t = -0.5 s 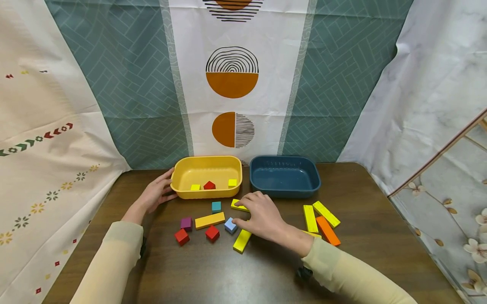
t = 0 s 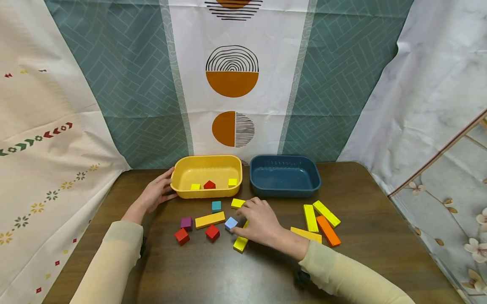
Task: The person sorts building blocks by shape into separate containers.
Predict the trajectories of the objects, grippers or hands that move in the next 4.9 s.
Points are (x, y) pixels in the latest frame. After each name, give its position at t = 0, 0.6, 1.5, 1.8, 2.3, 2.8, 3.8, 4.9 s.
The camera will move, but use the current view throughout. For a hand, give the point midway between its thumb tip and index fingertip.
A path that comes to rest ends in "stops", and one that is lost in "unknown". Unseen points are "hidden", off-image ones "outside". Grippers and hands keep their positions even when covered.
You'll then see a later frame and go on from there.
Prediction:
light blue cube: (231, 225) (231, 225) (231, 224) (231, 224) (232, 222) (233, 211) (233, 187) (230, 169)
right hand: (231, 225) (231, 228) (233, 227) (233, 227) (233, 225) (235, 212) (234, 189) (231, 169)

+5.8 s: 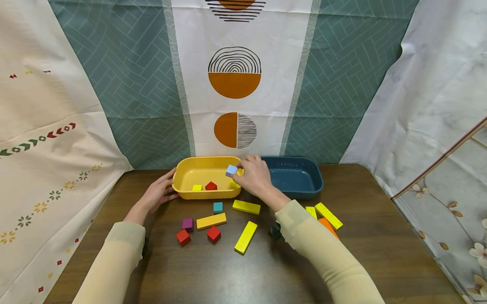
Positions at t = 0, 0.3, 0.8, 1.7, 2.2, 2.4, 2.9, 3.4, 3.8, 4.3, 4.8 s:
light blue cube: (231, 171) (231, 171) (223, 186) stops
right hand: (233, 172) (231, 173) (231, 172) (230, 182) (226, 196) (224, 202) (217, 221) (214, 235) (214, 237) (217, 231) (216, 231)

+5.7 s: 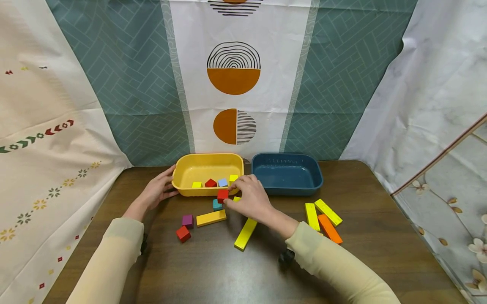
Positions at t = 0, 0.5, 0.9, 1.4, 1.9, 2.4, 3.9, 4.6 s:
red cube: (223, 196) (226, 176) (228, 164) (230, 157) (229, 157) (222, 168) stops
right hand: (225, 197) (228, 177) (230, 164) (230, 158) (229, 158) (228, 154) (200, 185) (190, 217)

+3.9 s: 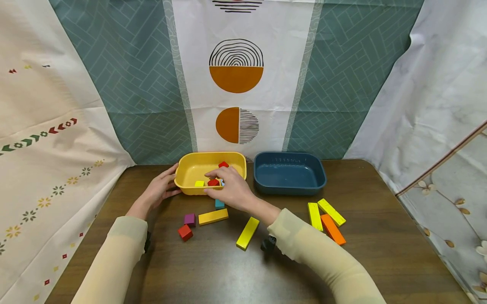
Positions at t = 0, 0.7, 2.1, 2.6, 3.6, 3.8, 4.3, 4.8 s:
purple cube: (189, 220) (189, 220) (190, 219) (190, 217) (203, 190) (209, 181) (226, 164) (233, 159)
right hand: (202, 184) (192, 216) (191, 220) (191, 219) (204, 191) (211, 182) (228, 166) (233, 160)

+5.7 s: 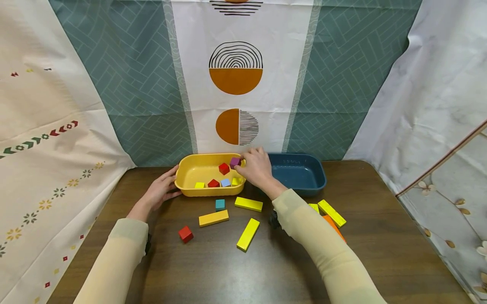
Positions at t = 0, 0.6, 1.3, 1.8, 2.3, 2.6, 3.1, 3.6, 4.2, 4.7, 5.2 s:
red cube: (186, 235) (186, 235) (186, 235) (186, 235) (186, 235) (186, 235) (186, 235) (186, 235) (185, 233) (186, 231) (187, 223)
right hand: (235, 164) (234, 163) (228, 164) (217, 173) (205, 191) (197, 208) (191, 228) (187, 233) (185, 233) (186, 231) (188, 223)

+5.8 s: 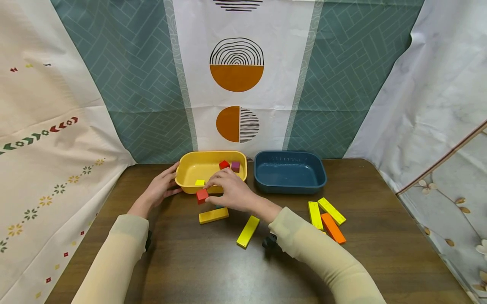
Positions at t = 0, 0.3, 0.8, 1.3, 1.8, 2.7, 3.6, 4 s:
red cube: (202, 196) (210, 186) (226, 167) (233, 158) (233, 158) (233, 163) (237, 173) (237, 173)
right hand: (203, 196) (211, 186) (226, 167) (233, 159) (233, 159) (233, 163) (231, 159) (231, 160)

